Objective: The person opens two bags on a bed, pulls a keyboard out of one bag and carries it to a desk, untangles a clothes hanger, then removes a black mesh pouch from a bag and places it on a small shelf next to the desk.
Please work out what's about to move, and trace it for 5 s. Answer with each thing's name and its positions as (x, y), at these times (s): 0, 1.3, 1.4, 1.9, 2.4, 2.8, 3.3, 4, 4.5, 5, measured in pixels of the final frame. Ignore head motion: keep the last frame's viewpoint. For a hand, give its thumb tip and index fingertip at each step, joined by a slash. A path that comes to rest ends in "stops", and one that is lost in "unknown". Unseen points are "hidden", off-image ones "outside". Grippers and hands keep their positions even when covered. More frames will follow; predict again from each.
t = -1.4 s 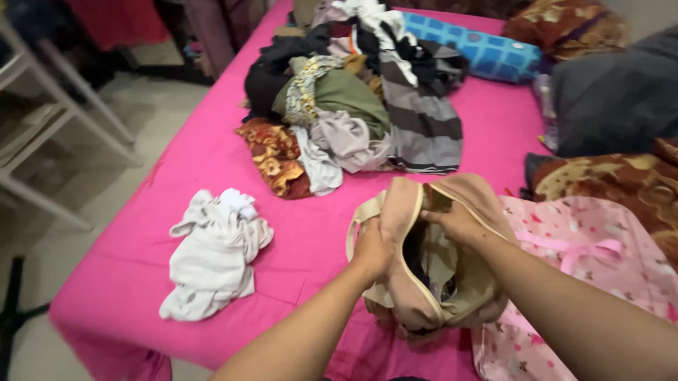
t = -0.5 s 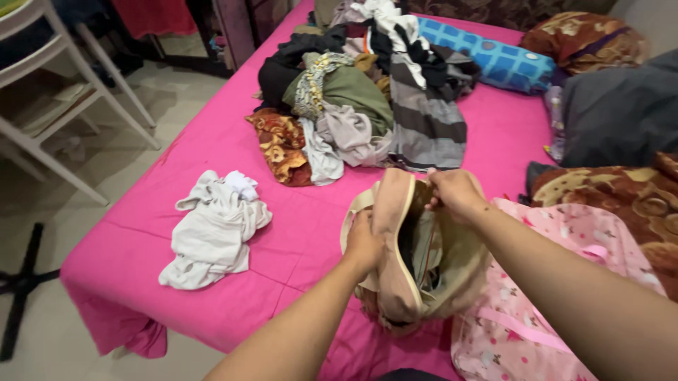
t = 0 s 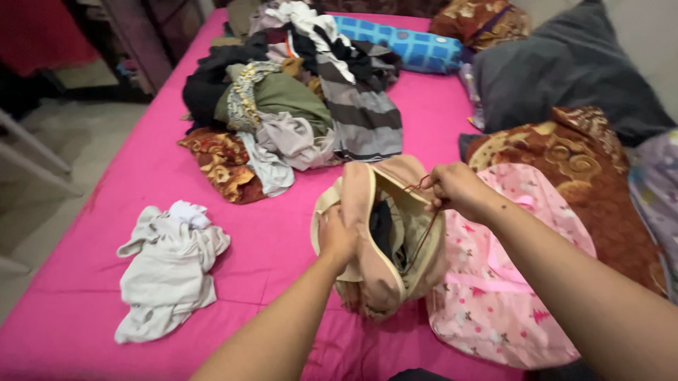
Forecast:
red and white wire hangers: (415, 217) (471, 118) (466, 106) (351, 126) (248, 162) (163, 214) (55, 319) outside outside outside
left hand: (353, 224)/(342, 204) (342, 154)/(338, 157) (337, 144)/(337, 149) (194, 134)/(226, 136) (62, 213)/(84, 209) outside outside outside outside outside
right hand: (433, 177)/(424, 187) (658, 132)/(632, 145) (648, 124)/(624, 139) (501, 138)/(487, 150) (378, 135)/(360, 147) (243, 169)/(242, 180) outside/(20, 278) outside outside outside

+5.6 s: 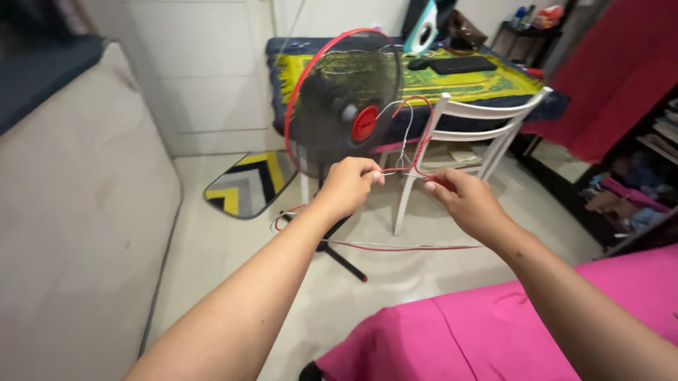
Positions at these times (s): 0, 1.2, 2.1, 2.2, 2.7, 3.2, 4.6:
red and white wire hangers: (397, 206) (449, 151) (561, 167) (574, 176) (628, 216) (648, 198) (672, 118)
left hand: (377, 176)/(379, 180) (447, 125)/(449, 132) (569, 140)/(567, 148) (584, 149)/(581, 156) (651, 195)/(647, 202) (671, 180)/(669, 185) (673, 100)/(672, 104)
right hand: (427, 186)/(427, 180) (477, 122)/(476, 134) (604, 147)/(599, 164) (617, 157)/(611, 172) outside/(674, 222) outside outside

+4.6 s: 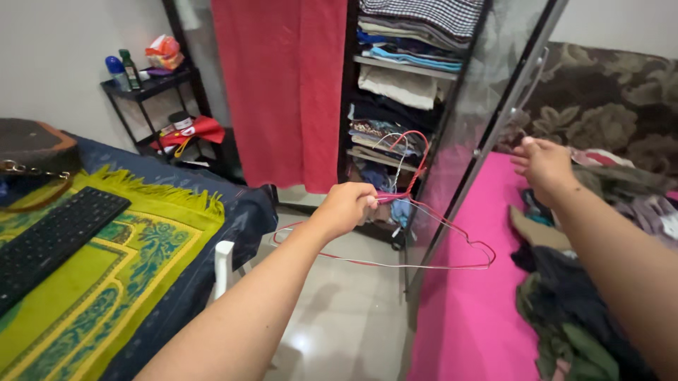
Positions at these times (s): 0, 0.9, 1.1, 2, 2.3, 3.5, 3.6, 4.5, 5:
red and white wire hangers: (390, 228) (388, 193) (377, 177) (339, 111) (356, 110) (380, 94) (375, 91) (355, 99) (355, 94)
frosted glass wardrobe door: (482, 138) (442, 118) (434, 111) (423, 73) stops
left hand: (371, 199)/(373, 202) (377, 169)/(376, 172) (366, 156)/(367, 160) (333, 94)/(333, 98) (350, 88)/(349, 94) (367, 74)/(367, 74) (361, 72)/(361, 72) (342, 94)/(343, 94) (341, 89)/(342, 85)
right hand: (525, 137)/(519, 137) (452, 107)/(452, 99) (424, 98)/(425, 88) (369, 61)/(365, 64) (381, 83)/(374, 93) (398, 77)/(392, 74) (390, 73)/(386, 71) (370, 90)/(370, 89) (370, 88)/(373, 80)

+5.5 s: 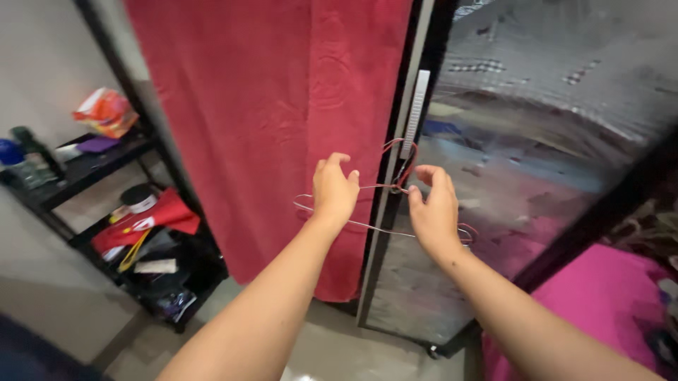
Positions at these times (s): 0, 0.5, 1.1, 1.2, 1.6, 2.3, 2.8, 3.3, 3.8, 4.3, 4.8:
left hand: (355, 173)/(345, 158) (330, 205)/(315, 194) (239, 366)/(214, 355) outside outside unknown
right hand: (414, 188)/(421, 172) (405, 209)/(406, 188) (339, 301)/(328, 280) (306, 336)/(291, 313) outside unknown

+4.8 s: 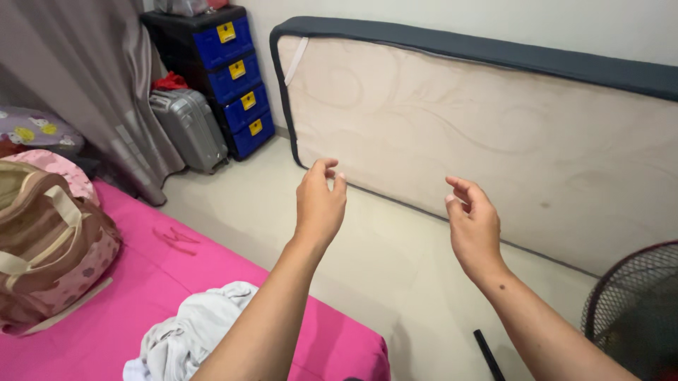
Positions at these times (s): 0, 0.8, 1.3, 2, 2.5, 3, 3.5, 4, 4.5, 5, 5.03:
beige zippered bag: (51, 243) (51, 243) (51, 243) (51, 243) (51, 243) (51, 243) (51, 243) (51, 243) outside outside outside
left hand: (341, 176)/(334, 164) (307, 135)/(298, 126) (286, 129)/(273, 125) (232, 147)/(217, 144) (152, 133)/(137, 132) (118, 128)/(102, 126) (85, 113)/(69, 111) (40, 134)/(24, 140) (1, 171)/(5, 188) outside outside
right hand: (449, 197)/(449, 180) (382, 132)/(378, 120) (361, 107)/(352, 98) (284, 106)/(272, 99) (215, 100)/(204, 93) (170, 107)/(159, 99) (122, 96)/(108, 90) (74, 100)/(54, 95) (26, 128)/(5, 129) (11, 191)/outside (11, 191)/outside

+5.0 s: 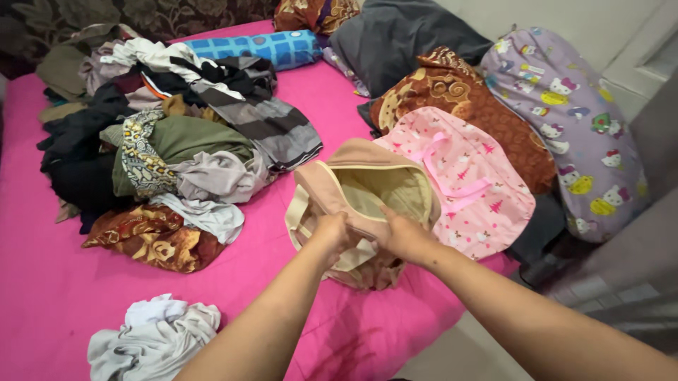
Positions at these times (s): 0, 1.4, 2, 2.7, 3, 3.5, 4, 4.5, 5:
beige zippered bag: (362, 212) (337, 223) (336, 210) (343, 206) (341, 205) (340, 209) (321, 224) (328, 220) (328, 214)
black mesh pouch: hidden (328, 231) (328, 231) (321, 228) (320, 229) (319, 221) (341, 217) (367, 201) (378, 188)
left hand: (346, 212)/(355, 221) (302, 254)/(280, 254) (315, 262)/(277, 246) (312, 285)/(281, 255) (311, 285)/(279, 256) (312, 264)/(279, 240) (292, 230)/(290, 230) (316, 220)/(329, 235) (375, 241)/(370, 229)
right hand: (376, 242)/(384, 206) (393, 233)/(390, 230) (342, 236)/(340, 229) (333, 247)/(338, 244) (332, 241)/(335, 242) (327, 223)/(330, 215) (347, 205)/(358, 202) (374, 183)/(381, 183) (383, 169)/(383, 164)

